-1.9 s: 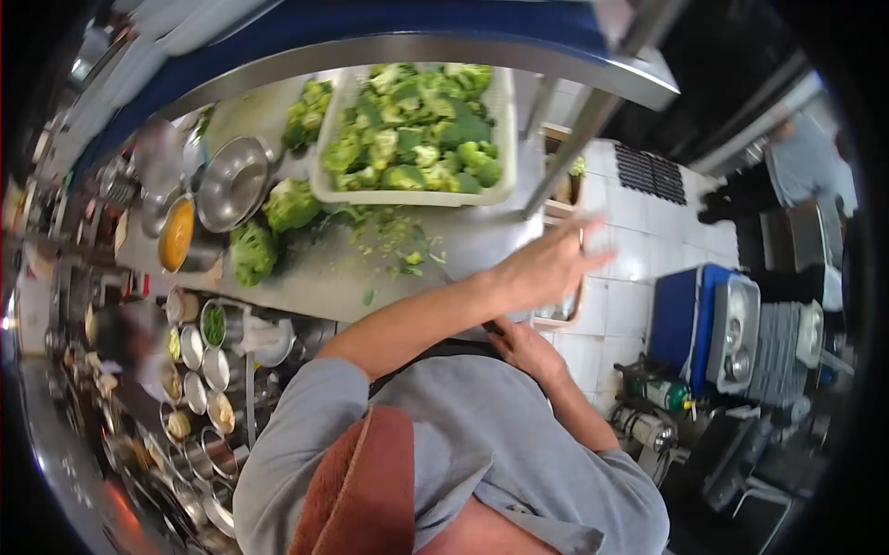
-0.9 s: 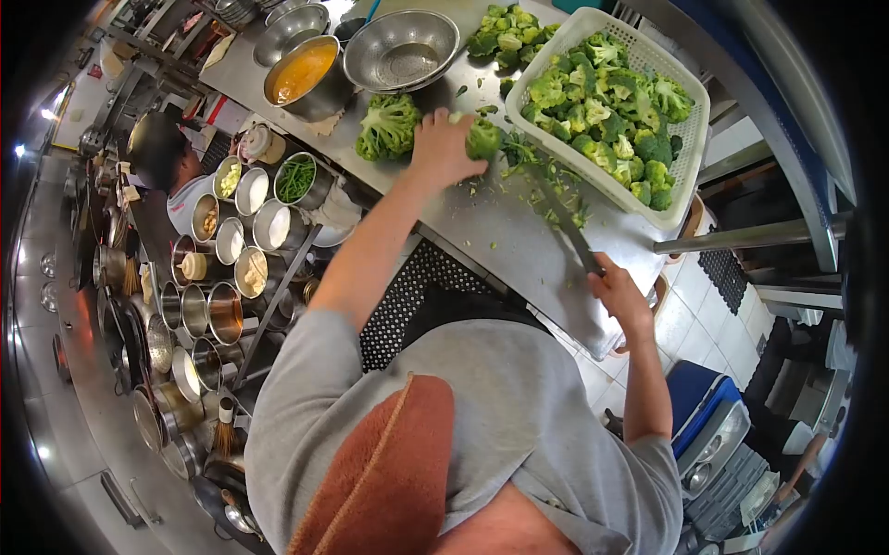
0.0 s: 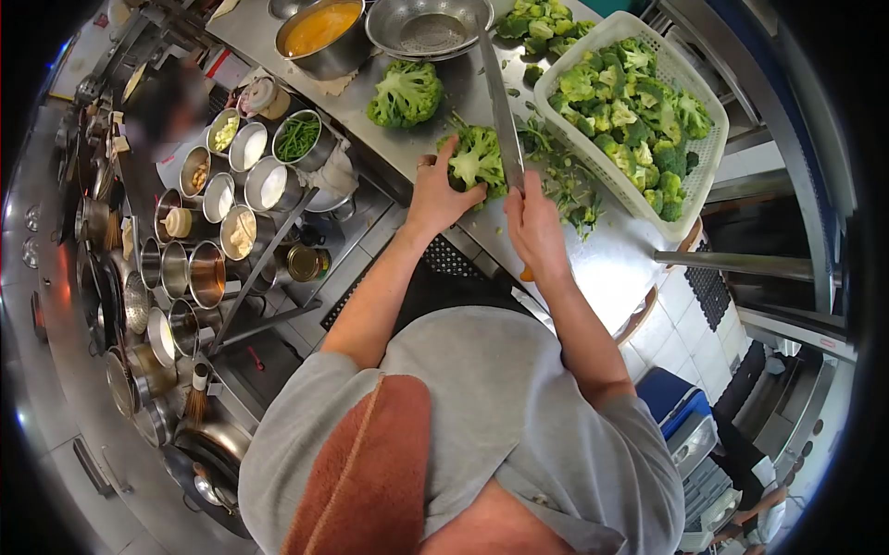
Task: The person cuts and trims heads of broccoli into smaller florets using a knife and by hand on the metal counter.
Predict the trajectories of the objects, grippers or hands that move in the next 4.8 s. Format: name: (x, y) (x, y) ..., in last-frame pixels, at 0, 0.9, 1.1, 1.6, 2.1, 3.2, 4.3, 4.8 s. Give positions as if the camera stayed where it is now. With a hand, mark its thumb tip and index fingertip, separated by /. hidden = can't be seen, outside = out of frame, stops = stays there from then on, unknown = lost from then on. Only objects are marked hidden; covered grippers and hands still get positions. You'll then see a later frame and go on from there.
large knife with orange handle: (508, 146) (516, 143) (496, 141) (543, 150) (527, 162) (568, 140) (535, 138) (568, 147)
broccoli head: (475, 161) (488, 165) (481, 164) (497, 160) (500, 166) (520, 152) (494, 169) (494, 171)
left hand: (484, 190)/(453, 134) (477, 190)/(469, 131) (477, 191)/(466, 133) (499, 197)/(477, 128) (488, 196)/(481, 132) (499, 179)/(513, 126) (493, 193)/(466, 148) (493, 198)/(462, 140)
right hand: (513, 193)/(519, 183) (520, 190)/(527, 177) (502, 185)/(508, 172) (543, 195)/(549, 182) (532, 203)/(537, 195) (558, 183)/(564, 176) (530, 184)/(538, 173) (563, 189)/(570, 175)

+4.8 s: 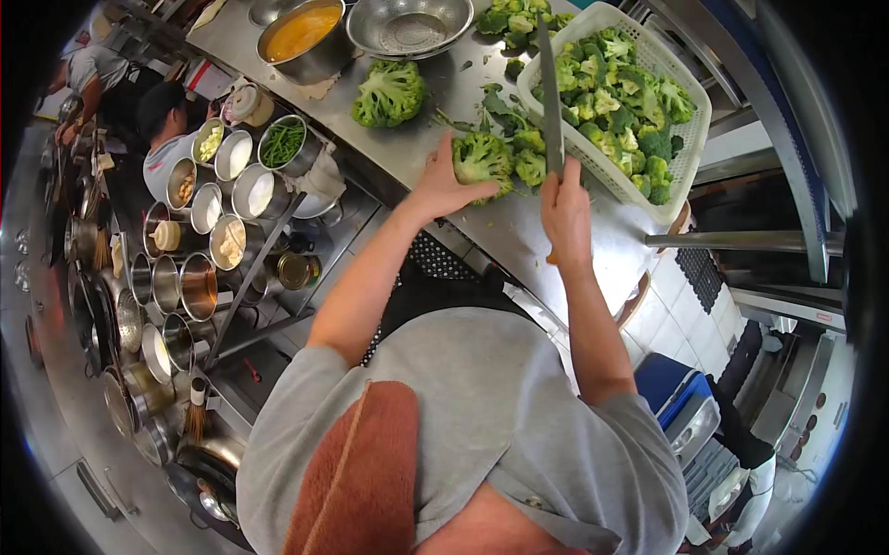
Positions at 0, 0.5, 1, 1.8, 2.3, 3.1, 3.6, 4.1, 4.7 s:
large knife with orange handle: (554, 136) (521, 155) (511, 139) (511, 144) (541, 153) (512, 160) (484, 150) (513, 149) (547, 124)
broccoli head: (482, 164) (496, 159) (492, 157) (494, 160) (493, 164) (479, 171) (470, 178) (484, 161) (482, 149)
left hand: (482, 192)/(448, 136) (492, 191)/(473, 129) (500, 187)/(476, 129) (502, 187)/(479, 124) (493, 172)/(476, 131) (469, 190)/(469, 155) (473, 199)/(473, 167) (483, 170)/(466, 157) (471, 148)/(458, 150)
right hand: (552, 177)/(558, 164) (523, 200)/(528, 183) (516, 180)/(519, 166) (523, 179)/(528, 164) (540, 195)/(547, 180) (516, 205)/(524, 193) (498, 195)/(503, 185) (517, 190)/(526, 179) (542, 167)/(549, 157)

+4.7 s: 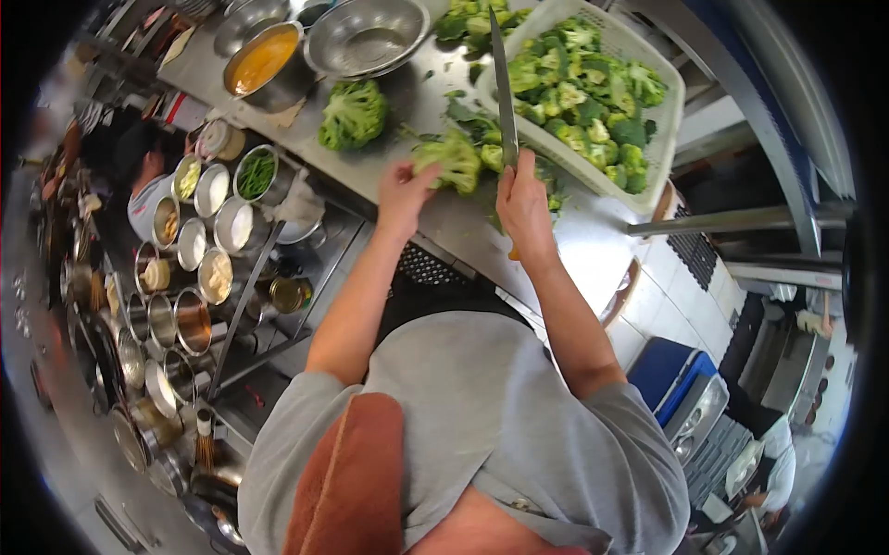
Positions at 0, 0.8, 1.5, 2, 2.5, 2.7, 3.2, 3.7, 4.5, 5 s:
large knife with orange handle: (508, 128) (520, 178) (480, 187) (470, 201) (475, 215) (472, 204) (461, 185) (462, 171) (479, 193) (476, 194)
broccoli head: (447, 161) (442, 176) (431, 162) (434, 172) (432, 168) (438, 168) (440, 163) (428, 169) stops
left hand: (435, 162)/(424, 165) (438, 183)/(433, 164) (417, 169)/(409, 140) (437, 186)/(419, 148) (431, 178)/(417, 143) (435, 178)/(423, 143) (432, 169)/(427, 139) (419, 166)/(412, 140) (412, 171)/(411, 133) (391, 153)/(376, 140)
right hand: (507, 172)/(514, 161) (519, 221)/(524, 211) (493, 219)/(497, 204) (486, 231)/(489, 214) (501, 268)/(503, 250) (492, 255)/(493, 233) (482, 230)/(480, 210) (484, 222)/(483, 205) (496, 231)/(499, 225) (491, 235)/(495, 224)

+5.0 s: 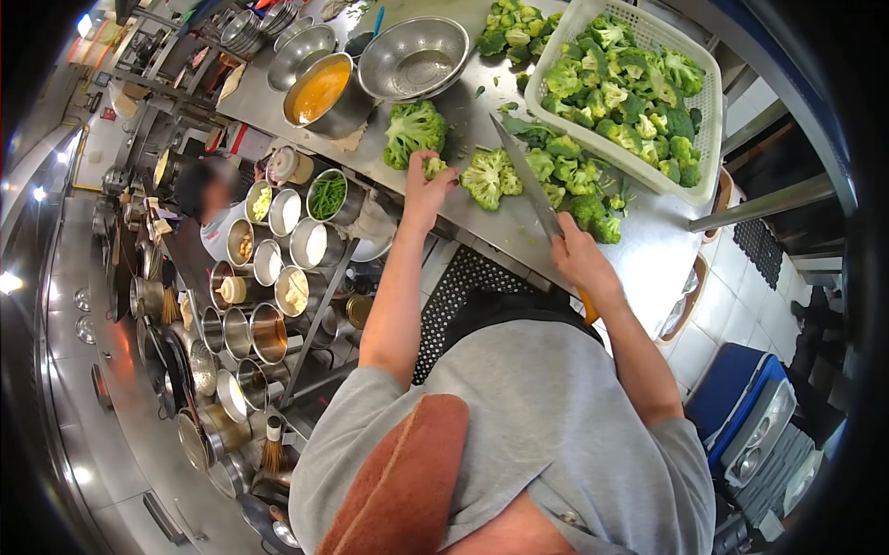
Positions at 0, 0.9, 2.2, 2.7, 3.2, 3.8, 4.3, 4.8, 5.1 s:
large knife with orange handle: (538, 201) (536, 200) (550, 188) (558, 193) (554, 196) (562, 200) (559, 204) (555, 205) (527, 202)
broccoli head: (490, 178) (492, 177) (502, 168) (505, 174) (502, 156) (506, 154) (489, 183) stops
left hand: (454, 168)/(438, 157) (486, 192)/(472, 189) (498, 177)/(501, 153) (501, 188)/(507, 173) (499, 153)/(491, 151) (505, 153)/(495, 160) (488, 210)/(481, 164) (493, 194)/(482, 171) (490, 191)/(484, 166)
right hand: (555, 241)/(559, 229) (551, 237)/(553, 227) (564, 231)/(567, 222) (568, 236)/(571, 229) (564, 236)/(566, 227) (568, 236)/(572, 213) (568, 241)/(568, 232) (564, 239)/(566, 225) (542, 236)/(543, 224)

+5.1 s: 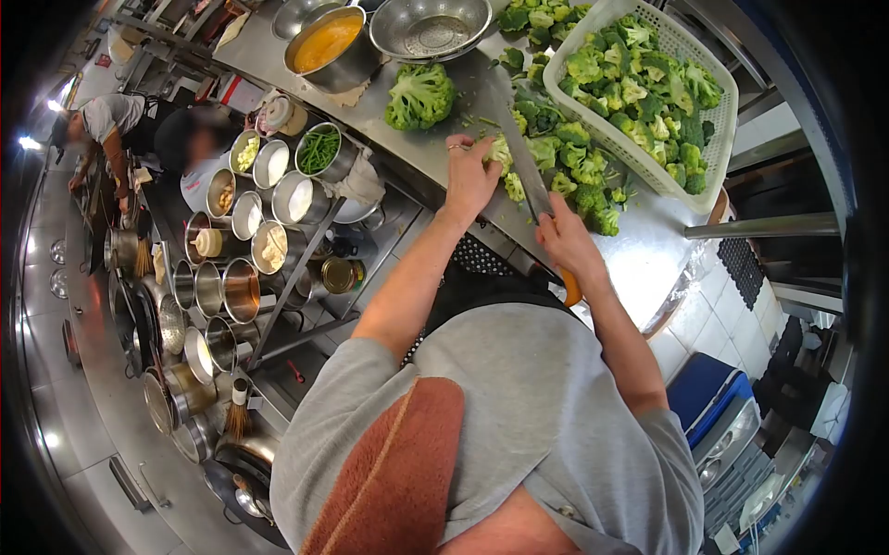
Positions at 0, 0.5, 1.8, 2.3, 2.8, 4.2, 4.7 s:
large knife with orange handle: (531, 180) (529, 169) (548, 175) (540, 199) (523, 144) (525, 196) (525, 200)
broccoli head: (499, 153) (496, 150) (488, 144) (475, 134) (458, 148) (483, 163) (486, 171)
left hand: (492, 164)/(490, 138) (489, 162)/(479, 152) (484, 173)/(477, 158) (479, 152)/(459, 116) (457, 168)/(446, 132) (486, 175)/(476, 153) (488, 181)/(483, 158)
right hand: (542, 217)/(544, 205) (539, 203)/(540, 191) (557, 211)/(557, 202) (549, 237)/(550, 228) (513, 177)/(514, 161) (536, 224)/(540, 207) (552, 241)/(550, 226)

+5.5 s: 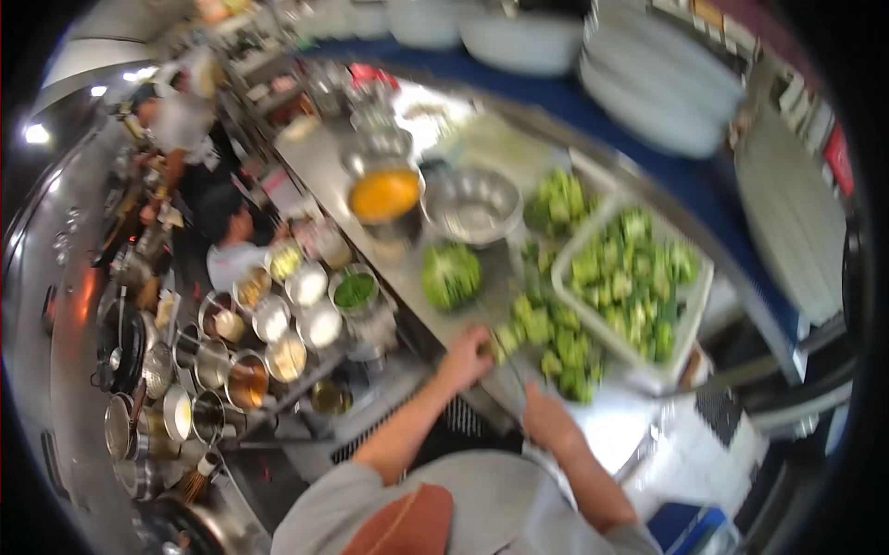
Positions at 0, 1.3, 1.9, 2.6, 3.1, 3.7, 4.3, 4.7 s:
large knife with orange handle: (517, 375) (517, 366) (510, 360) (529, 368) (522, 375) (515, 368) (579, 373) (575, 392)
broccoli head: (495, 348) (499, 346) (494, 347) (495, 336) (497, 352) (493, 351) (503, 346) (615, 254)
left hand: (490, 356)/(488, 339) (495, 353)/(493, 333) (493, 354)/(495, 335) (491, 350)/(483, 332) (499, 359)/(500, 343) (497, 357)/(499, 344) (513, 352)/(507, 338) (634, 266)/(625, 232)
right hand: (531, 410)/(531, 385) (522, 393)/(524, 377) (521, 394)/(524, 379) (537, 398)/(541, 386) (534, 406)/(535, 390) (527, 401)/(529, 385) (573, 405)/(574, 400) (575, 429)/(580, 427)

